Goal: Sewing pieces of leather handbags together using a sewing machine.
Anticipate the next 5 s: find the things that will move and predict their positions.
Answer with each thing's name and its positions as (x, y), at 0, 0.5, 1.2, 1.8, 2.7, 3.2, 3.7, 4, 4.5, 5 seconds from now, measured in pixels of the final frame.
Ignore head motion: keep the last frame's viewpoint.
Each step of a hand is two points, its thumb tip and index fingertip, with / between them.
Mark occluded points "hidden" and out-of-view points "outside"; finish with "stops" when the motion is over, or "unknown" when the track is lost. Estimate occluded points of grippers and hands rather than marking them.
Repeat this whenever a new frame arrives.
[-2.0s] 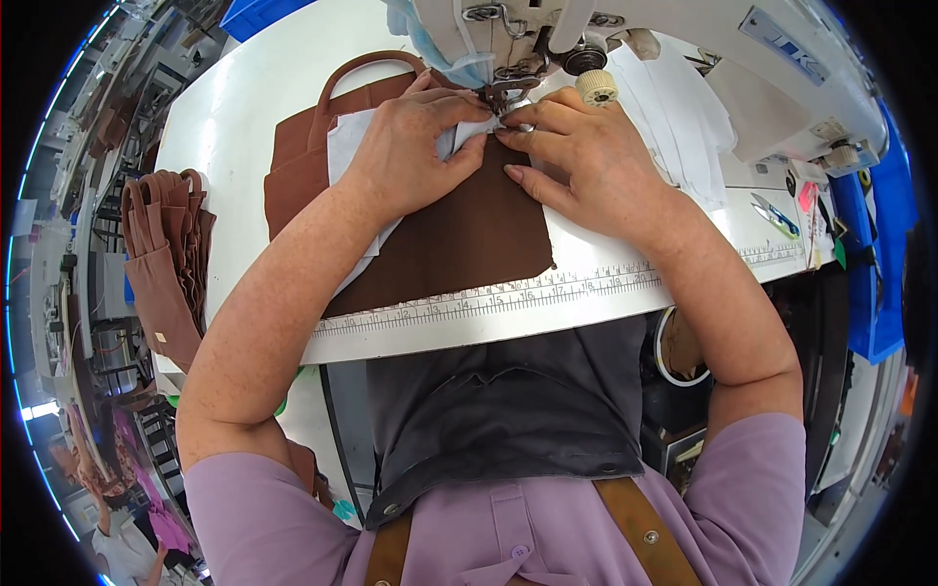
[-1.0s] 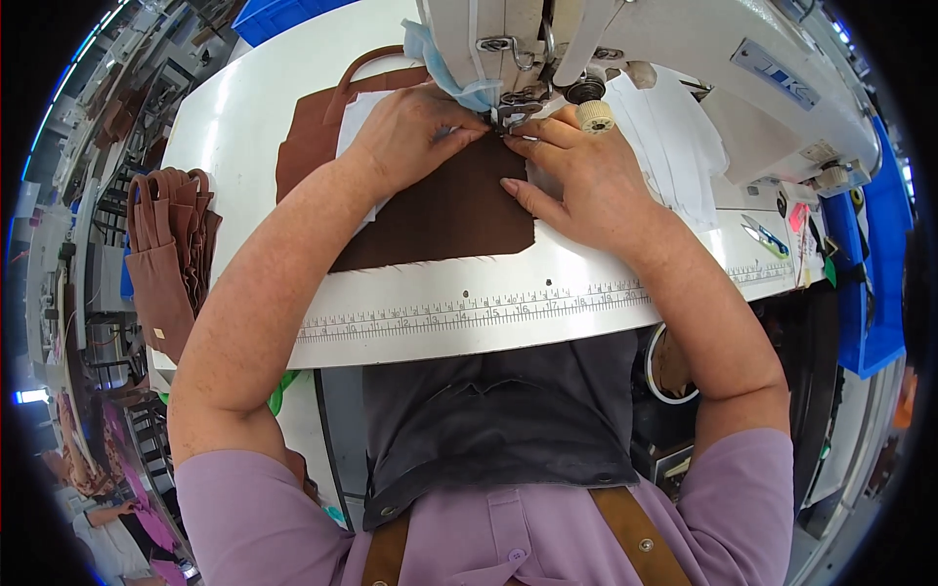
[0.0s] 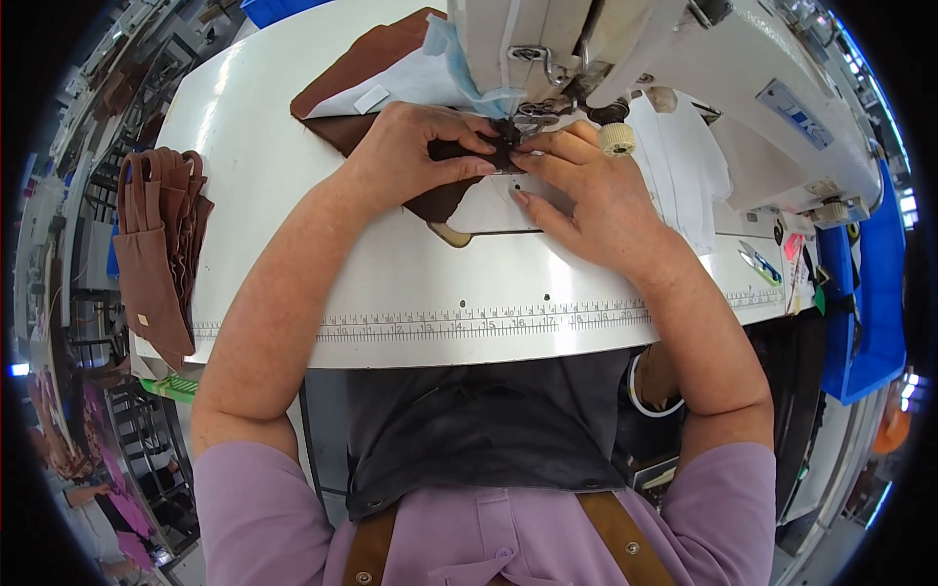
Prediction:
brown leather handbag piece with white lining: (418, 114) (406, 90) (386, 298) (405, 293) (215, 510) (197, 541) (203, 505) (186, 505) stops
brown leather handbag piece with white lining: (152, 267) (152, 267) (152, 267) (152, 267) (152, 267) (152, 267) (152, 267) (152, 267) (175, 261) (172, 258)
left hand: (485, 168)/(483, 142) (479, 121)/(465, 102) (414, 284)/(387, 256) (301, 225)/(284, 201) (189, 483)/(194, 479) (196, 497)/(193, 493) (193, 485)/(195, 489) (203, 511)/(195, 501) (155, 196)/(142, 189) (142, 159)/(154, 169)
right hand: (525, 195)/(523, 164) (535, 189)/(528, 154) (508, 220)/(485, 182) (550, 272)/(518, 252) (574, 229)/(556, 220) (573, 231)/(561, 226) (578, 229)/(565, 227) (576, 231)/(566, 232) (395, 328)/(370, 319) (222, 254)/(194, 231)

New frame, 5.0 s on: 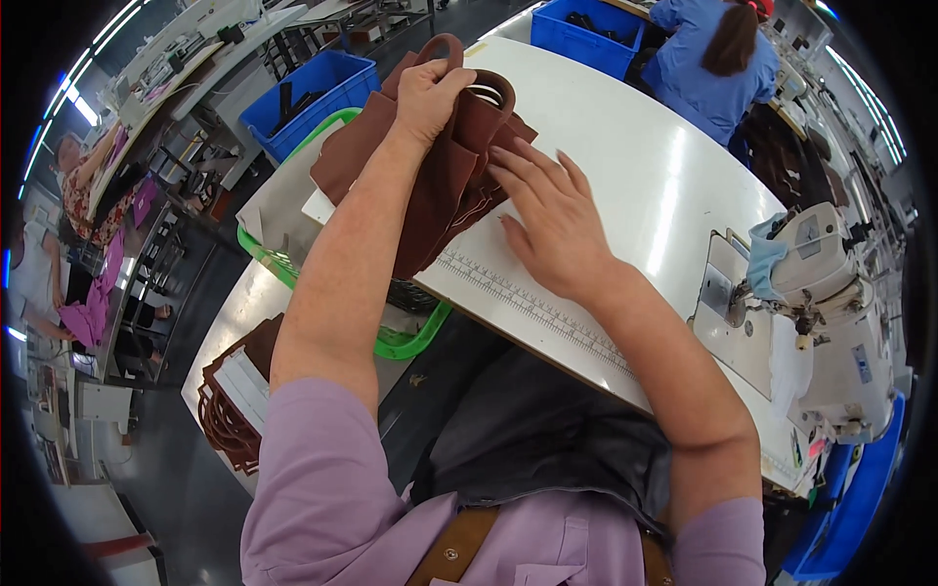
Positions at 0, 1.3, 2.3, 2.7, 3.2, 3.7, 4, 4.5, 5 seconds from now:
brown leather handbag piece with white lining: (418, 168) (284, 148) (644, 360) (650, 367) (644, 407) (645, 418) (644, 419) (644, 421) (619, 483)
right hand: (510, 219)/(503, 179) (450, 216)/(478, 130) (703, 335)/(708, 304) (706, 332)/(702, 315) (700, 364)/(715, 335) (696, 395)/(712, 375) (688, 420)/(708, 400) (691, 416)/(710, 413) (697, 465)/(711, 457)

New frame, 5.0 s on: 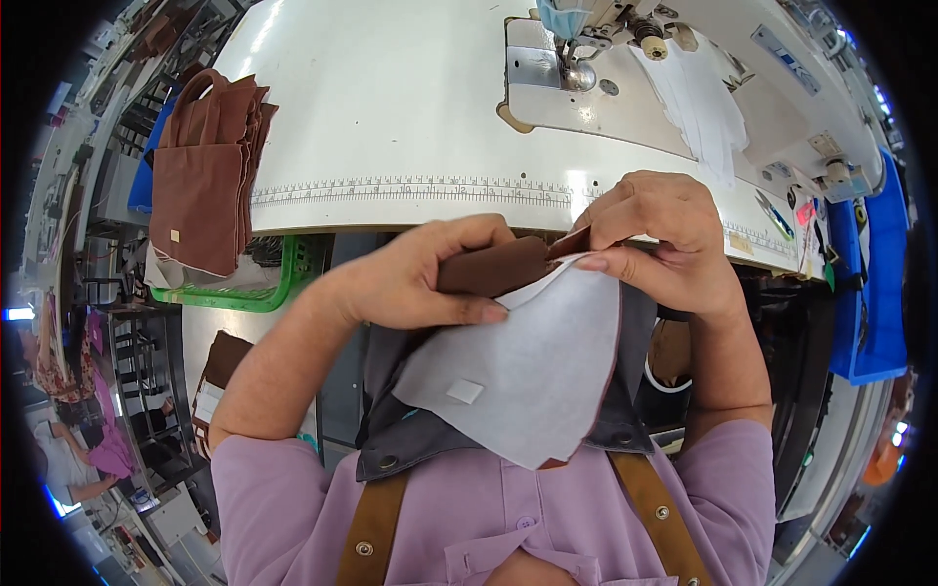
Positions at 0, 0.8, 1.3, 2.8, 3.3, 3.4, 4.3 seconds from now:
brown leather handbag piece with white lining: (513, 330) (519, 268) (504, 268) (528, 203) (531, 208) (529, 215) (546, 199)
left hand: (492, 328)/(518, 263) (508, 226)/(510, 195) (498, 225)/(482, 216) (560, 114)/(564, 85) (543, 109)/(543, 76) (542, 107)/(536, 87) (543, 78)/(542, 72)
right hand: (577, 266)/(593, 247) (568, 225)/(591, 211) (561, 226)/(589, 216) (585, 114)/(586, 104) (571, 115)/(591, 109) (574, 119)/(594, 113) (593, 100)/(583, 88)

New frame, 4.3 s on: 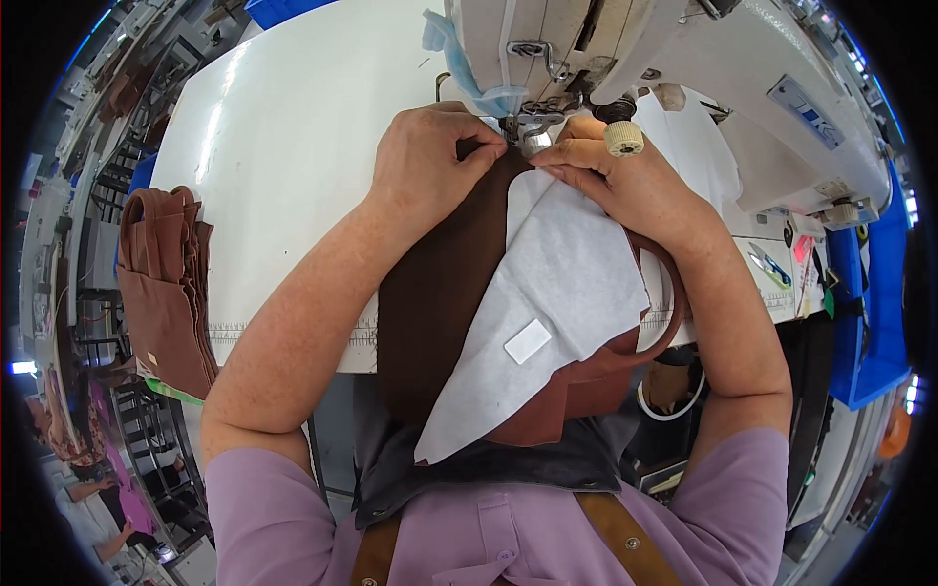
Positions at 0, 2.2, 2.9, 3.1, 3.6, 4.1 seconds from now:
brown leather handbag piece with white lining: (506, 300) (406, 191) (408, 171) stops
left hand: (491, 149)/(491, 140) (497, 210)/(495, 153) (460, 190)/(496, 147) (482, 173)/(500, 146) (493, 161)/(501, 146) (487, 177)/(494, 166)
right hand: (552, 173)/(539, 158) (536, 204)/(532, 169) (533, 192)/(534, 149) (530, 192)/(535, 155) (524, 180)/(524, 164) (538, 182)/(535, 171)

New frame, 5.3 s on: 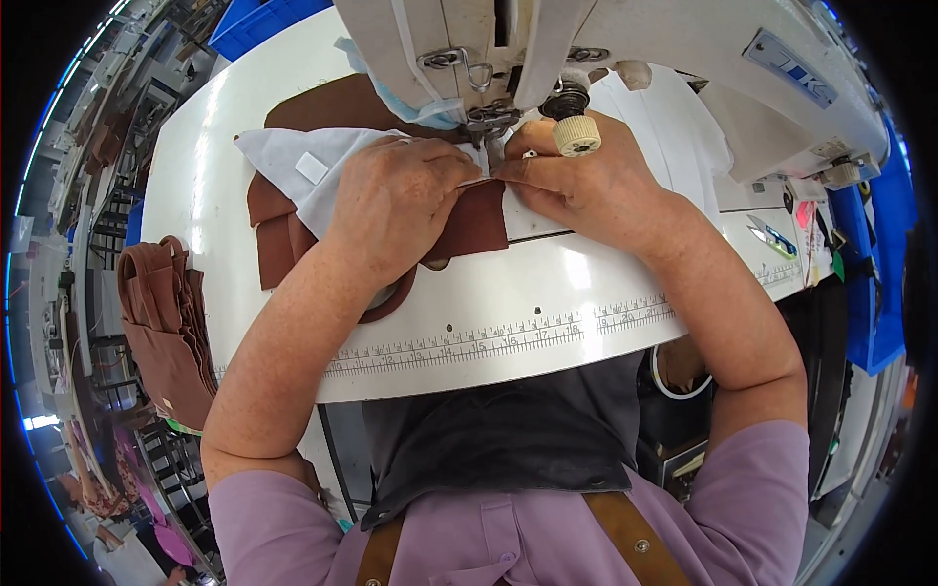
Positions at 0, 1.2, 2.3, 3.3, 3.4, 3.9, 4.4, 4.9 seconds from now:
brown leather handbag piece with white lining: (378, 188) (370, 187) (363, 380) (378, 323) (367, 346) (391, 349) (380, 415) (405, 463)
left hand: (454, 177)/(466, 171) (453, 168)/(465, 157) (276, 344)/(273, 333) (453, 459)/(393, 414) (511, 446)/(474, 410) (317, 302)/(297, 288) (416, 344)/(393, 318) (381, 419)/(367, 419)
right hand: (523, 183)/(512, 175) (566, 76)/(532, 101) (518, 216)/(524, 204) (455, 244)/(456, 219) (448, 247)/(447, 233) (435, 280)/(451, 270) (442, 347)/(443, 323) (457, 417)/(470, 403)

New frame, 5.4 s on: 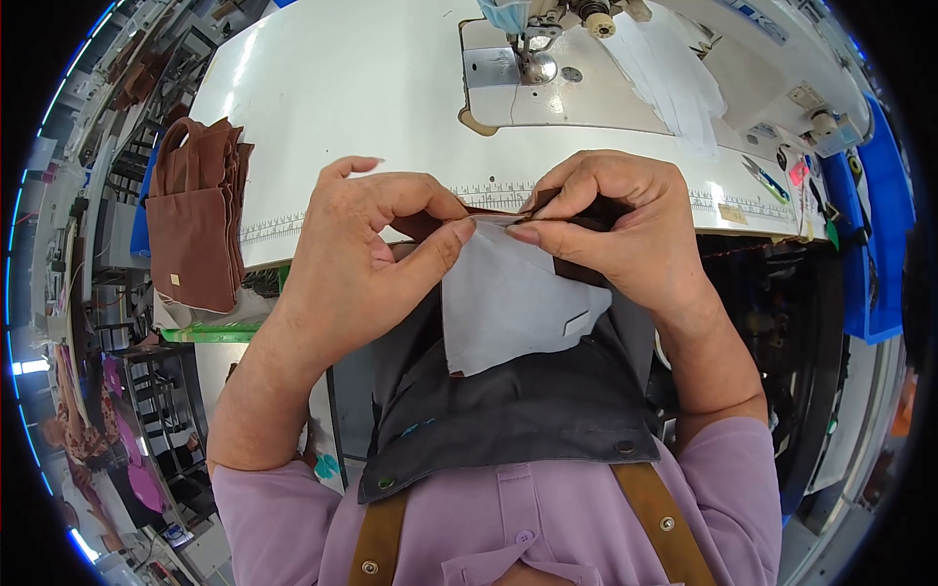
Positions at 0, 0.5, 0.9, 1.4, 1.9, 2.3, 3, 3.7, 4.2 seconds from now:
brown leather handbag piece with white lining: (506, 278) (511, 279) (504, 276) (443, 235) (424, 170) (427, 166) stops
left hand: (463, 242)/(442, 243) (469, 247)/(459, 251) (473, 228)/(458, 207) (433, 146)/(424, 140) (511, 117)/(511, 116) (505, 126)/(500, 109) (510, 120)/(496, 108) (495, 147)/(502, 122) (484, 143)/(492, 123)
right hand: (526, 236)/(542, 227) (539, 241)/(562, 235) (525, 232)/(565, 230) (499, 173)/(523, 138) (530, 166)/(525, 149) (532, 186)/(522, 152) stops

